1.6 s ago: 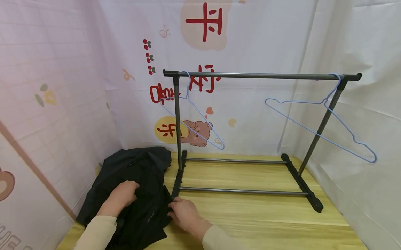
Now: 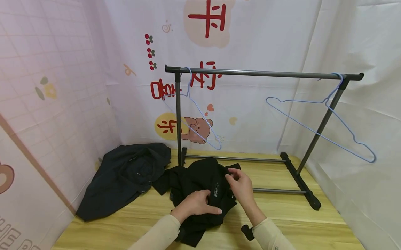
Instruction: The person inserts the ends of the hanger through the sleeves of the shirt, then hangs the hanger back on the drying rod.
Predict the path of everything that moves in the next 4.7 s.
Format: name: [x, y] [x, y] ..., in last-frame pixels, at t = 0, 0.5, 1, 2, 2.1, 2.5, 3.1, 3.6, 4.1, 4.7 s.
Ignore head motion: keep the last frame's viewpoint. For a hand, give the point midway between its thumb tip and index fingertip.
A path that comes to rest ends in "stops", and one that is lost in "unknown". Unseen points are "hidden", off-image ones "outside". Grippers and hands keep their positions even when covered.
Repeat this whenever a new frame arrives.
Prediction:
black button-up shirt: [199, 193] [199, 194] [203, 199] [204, 201] stops
left hand: [216, 204] [215, 207] [199, 173] [182, 181] unknown
right hand: [227, 173] [230, 175] [232, 182] [241, 182] [240, 186] [239, 185] [242, 185] [250, 179] [276, 160] [318, 124]

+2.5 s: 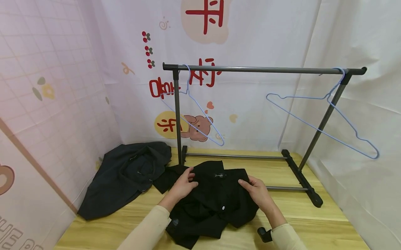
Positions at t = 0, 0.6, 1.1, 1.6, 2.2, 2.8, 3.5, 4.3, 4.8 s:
light blue wire hanger: [325, 113] [325, 113] [325, 113] [325, 113] [325, 113] [325, 113] [318, 111] [311, 127] [282, 165]
right hand: [239, 183] [242, 183] [250, 177] [277, 157] [320, 120] [341, 112] [334, 105] [328, 124] [297, 159]

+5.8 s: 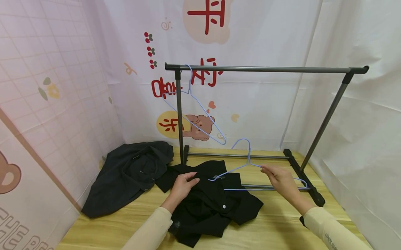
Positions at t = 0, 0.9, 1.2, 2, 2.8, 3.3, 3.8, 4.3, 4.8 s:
light blue wire hanger: [249, 176] [234, 179] [226, 181] [221, 187] [226, 187] [235, 187] [240, 184] [248, 180] [249, 179]
left hand: [199, 177] [204, 176] [209, 176] [219, 177] [213, 181] [194, 181] [185, 178] [181, 177] [189, 182]
right hand: [264, 170] [247, 172] [239, 174] [226, 177] [230, 182] [237, 178] [242, 174] [251, 170] [254, 171]

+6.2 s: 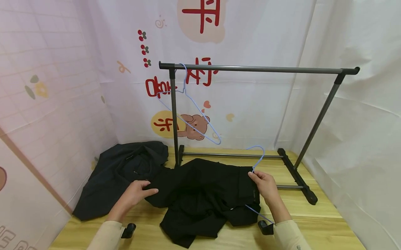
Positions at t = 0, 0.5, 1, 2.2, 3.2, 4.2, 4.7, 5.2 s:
light blue wire hanger: [244, 186] [247, 183] [252, 181] [257, 179] [246, 183] [245, 184] [237, 186] [231, 188]
left hand: [154, 190] [143, 178] [147, 193] [112, 192] [144, 164] [185, 164] [194, 168] [226, 176]
right hand: [250, 174] [256, 171] [262, 170] [268, 171] [252, 172] [247, 171] [240, 178] [231, 178]

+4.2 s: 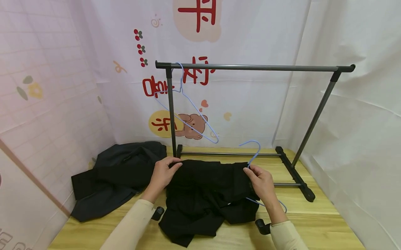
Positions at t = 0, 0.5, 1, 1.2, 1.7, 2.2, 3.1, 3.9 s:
light blue wire hanger: [243, 182] [235, 185] [229, 187] [228, 187] [213, 180] [196, 176] [199, 173] [199, 174]
left hand: [183, 164] [192, 167] [223, 175] [223, 177] [206, 170] [188, 167] stops
right hand: [245, 170] [238, 176] [229, 176] [227, 176] [237, 173] [230, 183] [214, 193] [217, 192]

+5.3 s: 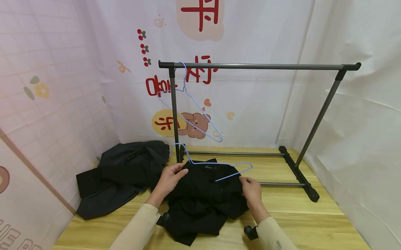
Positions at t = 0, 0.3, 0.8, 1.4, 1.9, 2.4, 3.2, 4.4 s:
black button-up shirt: [200, 198] [201, 198] [201, 198] [200, 199] [202, 199] [203, 200] [206, 202] [200, 183]
light blue wire hanger: [198, 175] [197, 176] [197, 176] [207, 181] [198, 179] [206, 183] [211, 186] [176, 164]
left hand: [188, 169] [188, 170] [190, 170] [201, 171] [193, 171] [198, 173] [195, 176] [161, 164]
right hand: [241, 179] [250, 176] [253, 179] [210, 188] [237, 170] [225, 176] [232, 180] [268, 169]

